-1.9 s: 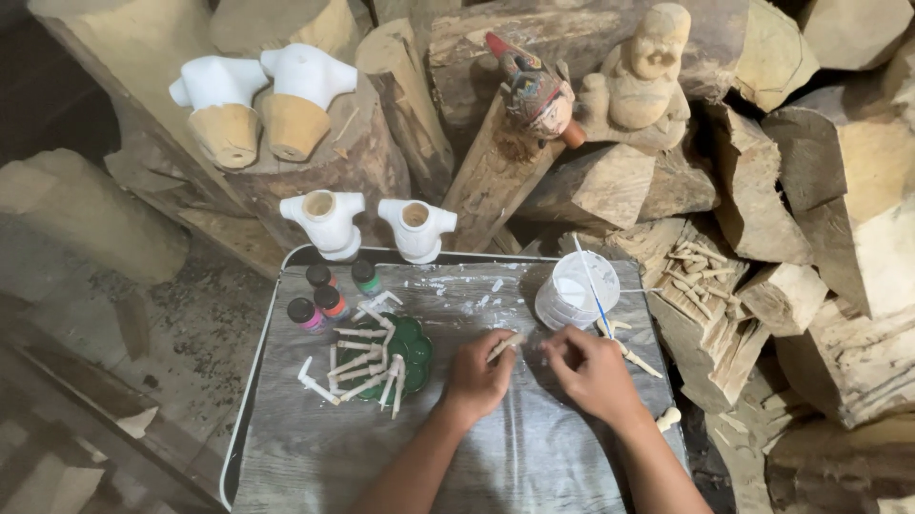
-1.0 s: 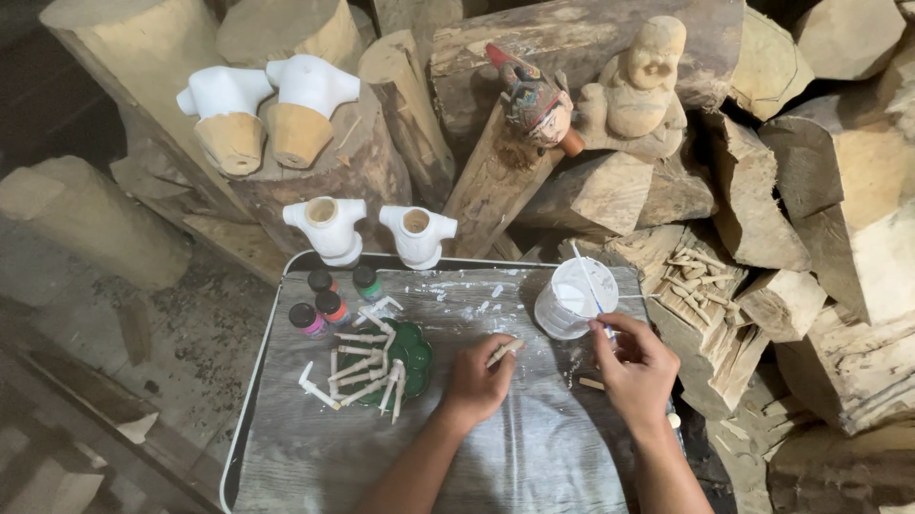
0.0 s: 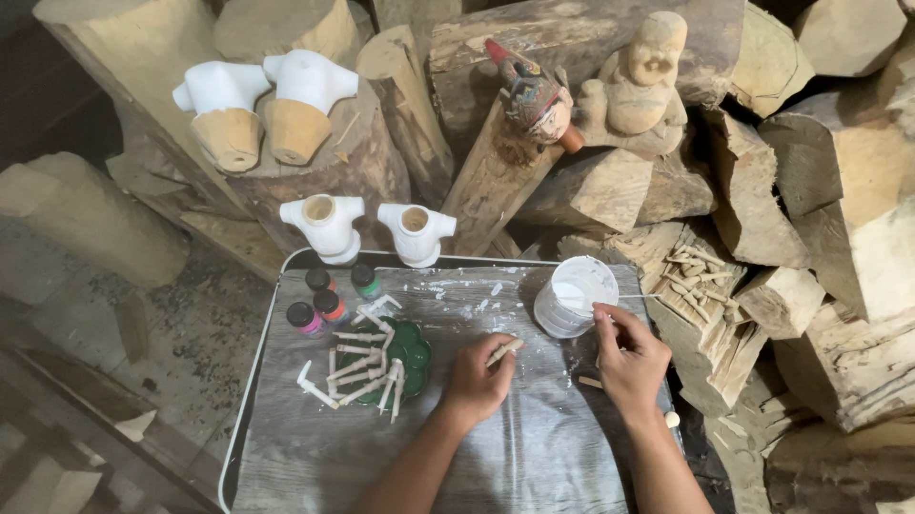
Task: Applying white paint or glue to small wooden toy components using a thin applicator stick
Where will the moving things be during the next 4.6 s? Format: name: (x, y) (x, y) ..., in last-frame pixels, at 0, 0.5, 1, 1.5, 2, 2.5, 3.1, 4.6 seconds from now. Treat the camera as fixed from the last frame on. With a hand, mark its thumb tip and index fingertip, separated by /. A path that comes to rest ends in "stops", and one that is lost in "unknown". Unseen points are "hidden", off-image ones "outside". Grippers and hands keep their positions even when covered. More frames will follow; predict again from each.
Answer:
thin blue-handled paintbrush: (590, 310) (593, 314) (596, 316) (597, 315) (625, 305) (616, 301) (646, 311) (556, 340)
small wooden puppet limb: (503, 350) (503, 350) (502, 350) (503, 349) (501, 349) (508, 346) (502, 333) (496, 330)
left hand: (512, 354)/(522, 350) (512, 355)/(522, 352) (511, 354)/(522, 351) (510, 355)/(522, 352) (509, 352)/(521, 350) (505, 350)/(517, 345) (493, 337)/(502, 332) (487, 337)/(497, 334)
right hand: (598, 316)/(597, 308) (602, 317)/(603, 310) (602, 331)/(599, 335) (602, 335)/(600, 337) (644, 341)/(645, 327) (672, 313)/(657, 314) (705, 327)/(679, 315) (580, 349)/(564, 342)

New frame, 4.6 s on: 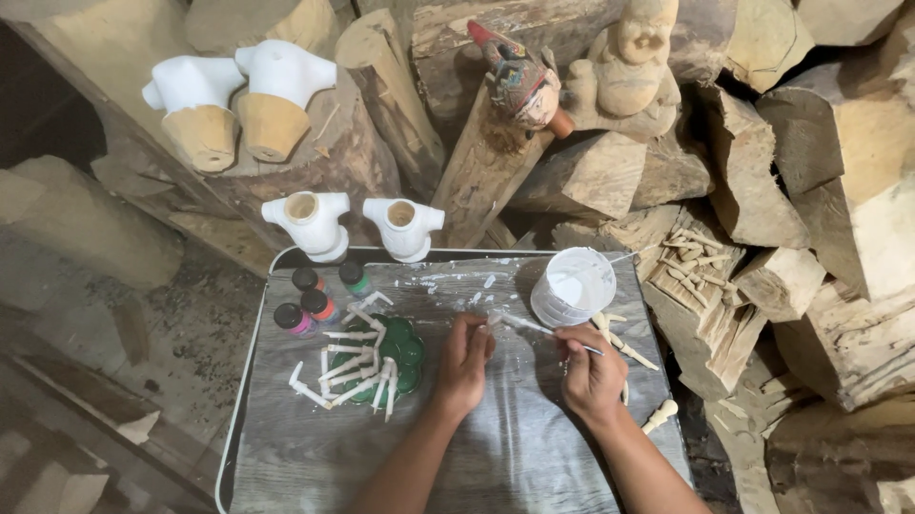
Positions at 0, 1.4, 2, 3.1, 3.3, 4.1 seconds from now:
right hand: (573, 342)/(558, 334) (566, 357)/(551, 350) (576, 358)/(560, 347) (576, 350)/(558, 341) (566, 349)/(551, 343) (559, 358)/(544, 351)

